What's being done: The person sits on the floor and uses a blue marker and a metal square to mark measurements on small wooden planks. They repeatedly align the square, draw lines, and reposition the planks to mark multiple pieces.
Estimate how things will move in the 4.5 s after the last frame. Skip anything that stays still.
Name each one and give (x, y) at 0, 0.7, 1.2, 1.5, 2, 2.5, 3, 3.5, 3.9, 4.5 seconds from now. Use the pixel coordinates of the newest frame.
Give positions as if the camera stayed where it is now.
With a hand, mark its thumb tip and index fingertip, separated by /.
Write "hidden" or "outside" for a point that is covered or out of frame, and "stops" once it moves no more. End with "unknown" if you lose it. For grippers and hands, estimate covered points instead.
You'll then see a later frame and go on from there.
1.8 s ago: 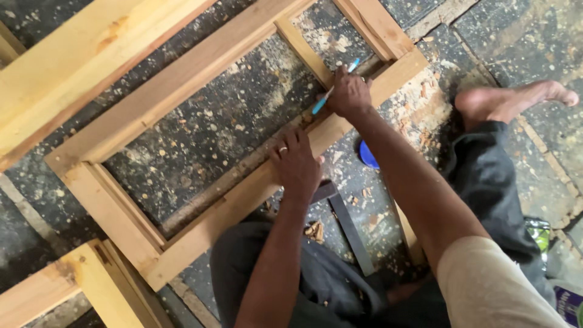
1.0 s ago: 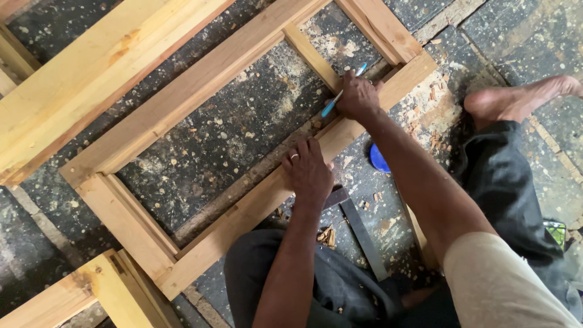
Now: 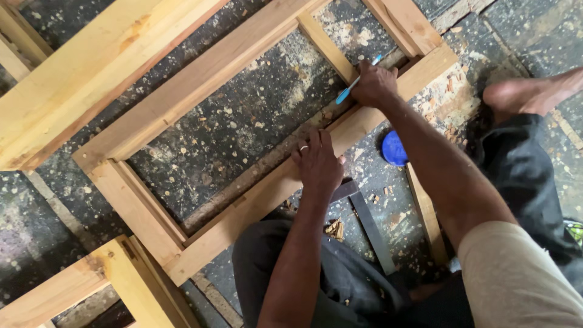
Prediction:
blue and white marker pen: (359, 79) (377, 166) (417, 220) (424, 204) (444, 212) (436, 217) (431, 219) (431, 223) (439, 226) (440, 228)
small yellowish wooden plank: (329, 49) (341, 107) (364, 154) (354, 160) (356, 159) (397, 175) (397, 173) (393, 176) stops
small pale brown wooden plank: (426, 213) (426, 213) (426, 213) (436, 216) (458, 226) (479, 237) (472, 232) (464, 227) stops
left hand: (342, 160)/(322, 131) (335, 133)/(339, 128) (354, 151)/(372, 145) (356, 158)/(370, 158) (353, 154)/(371, 164) (398, 179)/(401, 167) (408, 183)/(409, 162) (408, 182)/(415, 168) (403, 174)/(412, 170) (392, 171)/(407, 166)
right hand: (356, 89)/(363, 71) (350, 170)/(368, 148) (395, 214)/(413, 198) (405, 205)/(429, 194) (425, 208)/(436, 201) (425, 198)/(431, 184) (421, 196)/(428, 182) (414, 205)/(424, 183) (421, 205)/(428, 182) (420, 208)/(432, 185)

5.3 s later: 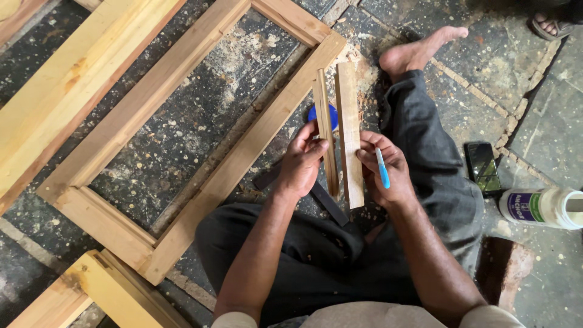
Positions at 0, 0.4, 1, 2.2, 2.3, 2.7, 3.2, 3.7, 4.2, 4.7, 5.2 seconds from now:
blue and white marker pen: (382, 168) (391, 165) (398, 166) (386, 113) (385, 117) (437, 138) (378, 165) (347, 179) (349, 176) (351, 193) (371, 235)
small yellowish wooden plank: (325, 133) (326, 135) (309, 139) (334, 158) (334, 161) (374, 106) (312, 111) (306, 116) (321, 119) (337, 134) (325, 175)
small pale brown wooden plank: (350, 135) (361, 132) (369, 131) hidden hidden (279, 130) (295, 138) (293, 127) (305, 133) (319, 138) (309, 161)
left hand: (328, 144)/(326, 120) (326, 142)/(324, 119) (295, 125)/(316, 124) (327, 153)/(341, 149) (325, 153)/(340, 149) (263, 124)/(292, 113) (276, 127)/(302, 112) (312, 134)/(302, 111) (324, 148)/(315, 125) (350, 160)/(323, 134) (331, 181)/(333, 147)
right hand: (360, 153)/(354, 134) (369, 150)/(364, 132) (376, 149)/(372, 133) (370, 110)/(359, 94) (368, 113)/(360, 95) (417, 128)/(415, 118) (361, 165)/(363, 146) (334, 181)/(337, 162) (330, 179)/(335, 162) (335, 192)/(342, 173) (349, 232)/(353, 204)

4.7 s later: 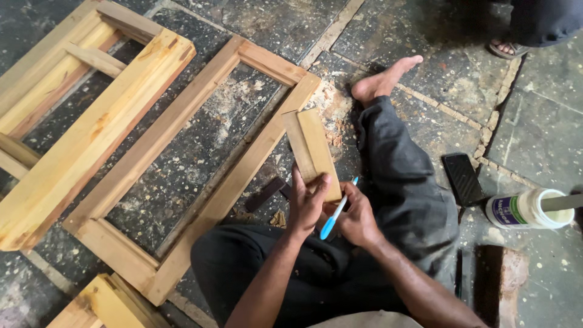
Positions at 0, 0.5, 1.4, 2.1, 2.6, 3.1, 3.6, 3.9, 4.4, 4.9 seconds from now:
blue and white marker pen: (339, 209) (353, 244) (376, 210) (386, 206) (385, 204) (382, 205) (377, 203) (375, 196) (388, 166) (384, 207)
small yellowish wooden plank: (320, 156) (308, 191) (358, 244) (362, 239) (364, 237) (364, 239) (362, 239) (363, 238) (344, 198) (318, 153)
small pale brown wooden plank: (303, 159) (293, 179) (339, 247) (345, 242) (347, 239) (347, 240) (345, 240) (346, 238) (327, 204) (302, 162)
left hand: (329, 176)/(308, 157) (311, 194)/(315, 166) (336, 262)/(372, 238) (327, 240)/(372, 243) (325, 231)/(372, 246) (328, 233)/(373, 248) (328, 231)/(375, 246) (329, 226)/(374, 242) (303, 184)/(353, 195) (266, 141)/(319, 139)
right hand: (324, 208)/(330, 191) (333, 241)/(335, 216) (353, 209)/(362, 191) (356, 204)/(370, 189) (360, 207)/(381, 187) (359, 214)/(362, 200) (359, 209)/(360, 197) (356, 202)/(359, 193) (366, 165)/(374, 150) (361, 207)/(364, 191)

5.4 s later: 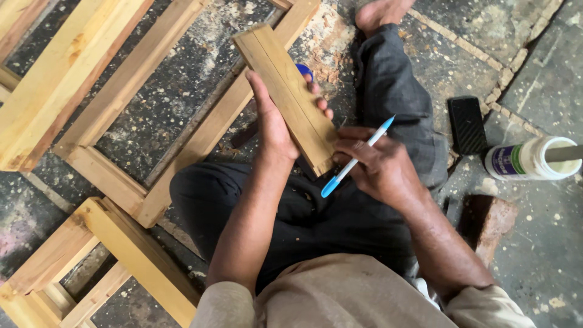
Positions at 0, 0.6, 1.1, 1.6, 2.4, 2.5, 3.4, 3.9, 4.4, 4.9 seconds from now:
blue and white marker pen: (358, 157) (354, 154) (329, 142) (312, 157) (307, 166) (306, 164) (308, 163) (310, 134) (320, 161) (324, 151)
small yellowish wooden plank: (299, 97) (238, 98) (237, 109) (240, 109) (243, 113) (243, 113) (236, 113) (233, 106) (241, 112) (243, 114)
small pale brown wooden plank: (280, 105) (229, 89) (229, 101) (232, 101) (236, 105) (235, 105) (228, 105) (225, 99) (233, 104) (234, 106)
dark metal try square: (303, 165) (303, 165) (303, 165) (302, 160) (299, 162) (298, 160) (300, 156) (299, 124) (307, 150) (300, 149)
left hand: (244, 78)/(303, 84) (256, 94)/(221, 83) (260, 100)/(229, 97) (262, 103)/(229, 95) (265, 107)/(232, 96) (264, 108)/(232, 98) (213, 106)/(198, 99) (215, 96)/(209, 92) (248, 130)/(219, 104) (241, 125)/(225, 110)
right hand: (340, 161)/(339, 146) (342, 157)/(342, 141) (319, 145)/(318, 131) (310, 160)/(307, 148) (297, 168)/(304, 155) (297, 167)/(303, 151) (302, 171)/(307, 150) (301, 141)/(308, 126) (314, 168)/(319, 149) (315, 157)/(320, 135)

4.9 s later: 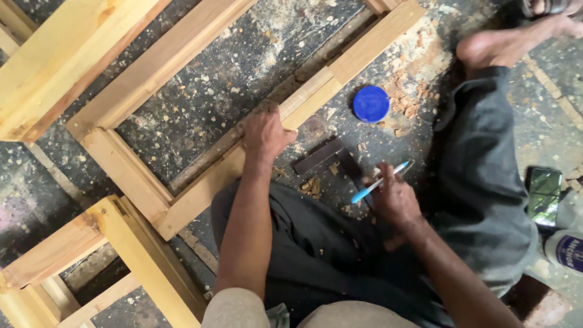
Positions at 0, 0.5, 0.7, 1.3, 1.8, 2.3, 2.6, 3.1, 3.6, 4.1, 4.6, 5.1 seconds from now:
blue and white marker pen: (382, 182) (531, 188) outside (539, 303) (532, 306) (532, 307) (531, 307) (532, 308) (531, 308) (528, 306) (520, 302) (519, 301)
small yellowish wooden plank: (295, 118) (374, 140) (454, 215) (471, 261) stops
small pale brown wooden plank: (287, 108) (370, 121) (458, 197) (482, 248) stops
dark metal try square: (352, 170) (363, 162) stops
left hand: (291, 131)/(275, 110) (347, 158)/(336, 128) (426, 221)/(430, 187) (447, 260)/(473, 235) stops
right hand: (370, 186)/(380, 163) (484, 168)/(466, 153) (551, 248)/(546, 229) (502, 281)/(501, 274) (498, 283)/(501, 275) (498, 284)/(502, 276) (497, 283)/(502, 276) (497, 284)/(503, 277) (498, 284)/(502, 277) (498, 282)/(497, 275) (489, 279)/(492, 272) (488, 279)/(492, 273)

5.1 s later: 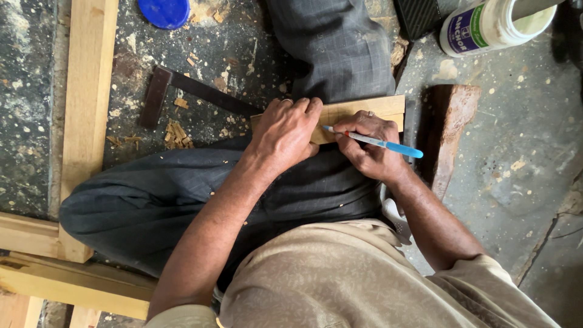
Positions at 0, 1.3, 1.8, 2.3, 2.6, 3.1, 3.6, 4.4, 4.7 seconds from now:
blue and white marker pen: (373, 141) (445, 118) (433, 129) (386, 63) (283, 22) (239, 102) (230, 120) (126, 46) (141, 54)
small yellowish wooden plank: (329, 129) (333, 131) (335, 128) (267, 79) (182, 69) (87, 74) (103, 85) (106, 84) (113, 86)
small pale brown wooden plank: (327, 112) (331, 113) (304, 79) (211, 28) stops
dark metal try square: (200, 91) (200, 91) (200, 91) (200, 91) (200, 91) (197, 92) (183, 101) (90, 101) (94, 103)
left hand: (309, 143)/(314, 103) (315, 144)/(318, 104) (281, 87)/(270, 88) (188, 28)/(192, 29) (176, 110)/(146, 68) (105, 96)/(74, 82) (97, 98)/(75, 88) (116, 119)/(73, 104) (113, 122)/(75, 99)
right hand: (339, 137)/(338, 129) (430, 97)/(435, 93) (400, 113)/(408, 106) (349, 51)/(360, 38) (242, 14)/(248, 1) (233, 106)/(233, 85) (221, 121)/(218, 100) (127, 68)/(101, 28) (131, 64)/(130, 52)

